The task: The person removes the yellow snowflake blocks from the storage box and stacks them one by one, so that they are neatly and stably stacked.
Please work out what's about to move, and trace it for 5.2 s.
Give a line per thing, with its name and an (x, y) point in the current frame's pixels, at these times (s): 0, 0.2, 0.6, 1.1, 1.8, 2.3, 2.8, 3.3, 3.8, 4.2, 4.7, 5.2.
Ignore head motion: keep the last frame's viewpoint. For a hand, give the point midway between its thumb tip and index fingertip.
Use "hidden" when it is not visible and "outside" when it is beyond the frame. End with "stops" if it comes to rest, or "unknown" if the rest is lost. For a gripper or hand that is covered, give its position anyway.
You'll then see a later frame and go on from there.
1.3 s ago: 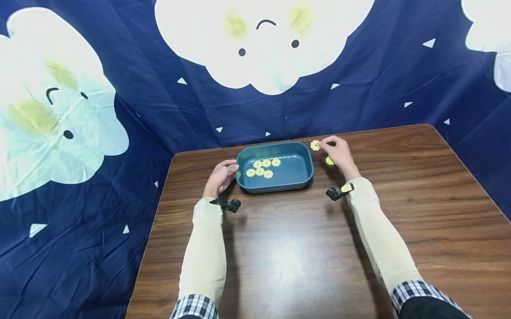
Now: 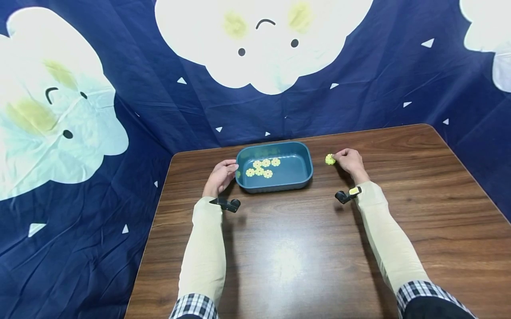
right hand: (329, 156) (330, 157) (330, 156) (330, 156) (326, 161) (324, 153) (309, 142) (294, 143) (278, 150) (271, 158) (265, 166) (262, 172)

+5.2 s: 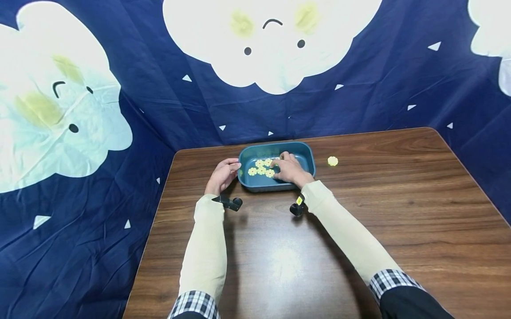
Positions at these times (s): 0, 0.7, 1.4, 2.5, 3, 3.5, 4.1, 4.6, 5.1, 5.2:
yellow snowflake block: (270, 173) (270, 174) (273, 174) (270, 173) (270, 168) (275, 161) (286, 152) (296, 148) (304, 145) (305, 145)
right hand: (264, 172) (263, 173) (267, 175) (265, 171) (267, 166) (272, 160) (284, 150) (294, 146) (302, 144) (304, 144)

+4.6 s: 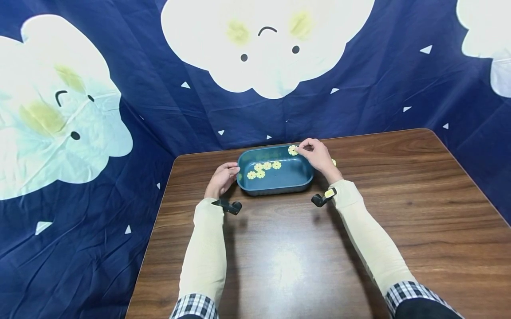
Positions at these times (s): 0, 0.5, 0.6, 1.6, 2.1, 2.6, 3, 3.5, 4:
yellow snowflake block: (293, 151) (301, 148) (302, 147) (320, 150) (327, 154) (331, 159) stops
right hand: (291, 149) (299, 147) (301, 147) (318, 149) (327, 154) (330, 159) stops

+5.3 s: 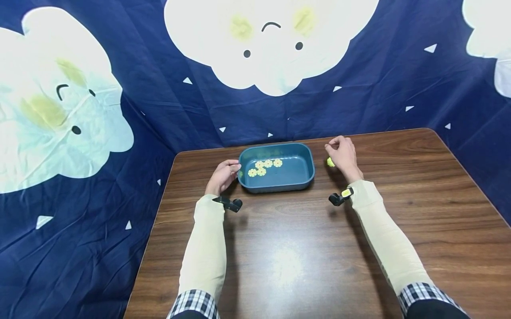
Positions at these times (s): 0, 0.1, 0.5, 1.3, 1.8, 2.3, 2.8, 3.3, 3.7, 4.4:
right hand: (324, 145) (320, 145) (306, 145) (280, 152) (275, 157) (273, 159) (272, 164) (272, 167) (276, 167) (274, 161)

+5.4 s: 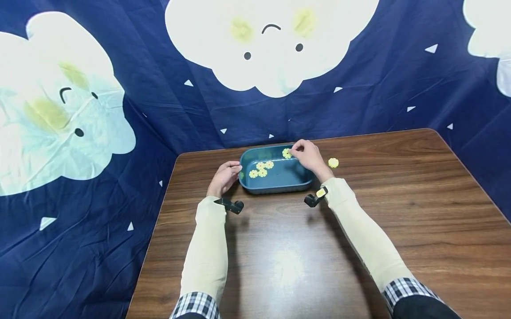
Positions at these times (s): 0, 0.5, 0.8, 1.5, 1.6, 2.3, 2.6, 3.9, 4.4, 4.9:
yellow snowflake block: (287, 153) (300, 148) (308, 147) (323, 150) (325, 150) (333, 156) (333, 159) stops
right hand: (285, 151) (298, 145) (307, 145) (322, 148) (324, 148) (332, 155) (333, 158) (336, 158) (337, 154) (320, 143)

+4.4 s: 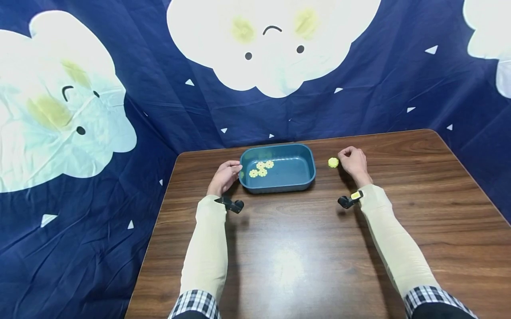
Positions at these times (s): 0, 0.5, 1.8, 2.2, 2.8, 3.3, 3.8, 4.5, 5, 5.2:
yellow snowflake block: (269, 164) (269, 164) (269, 164) (269, 164) (269, 164) (269, 166) (269, 167) (268, 163) (272, 158) (276, 156)
right hand: (336, 154) (320, 143) (276, 153) (271, 160) (263, 164) (264, 167) (267, 169) (267, 162) (271, 158) (275, 155)

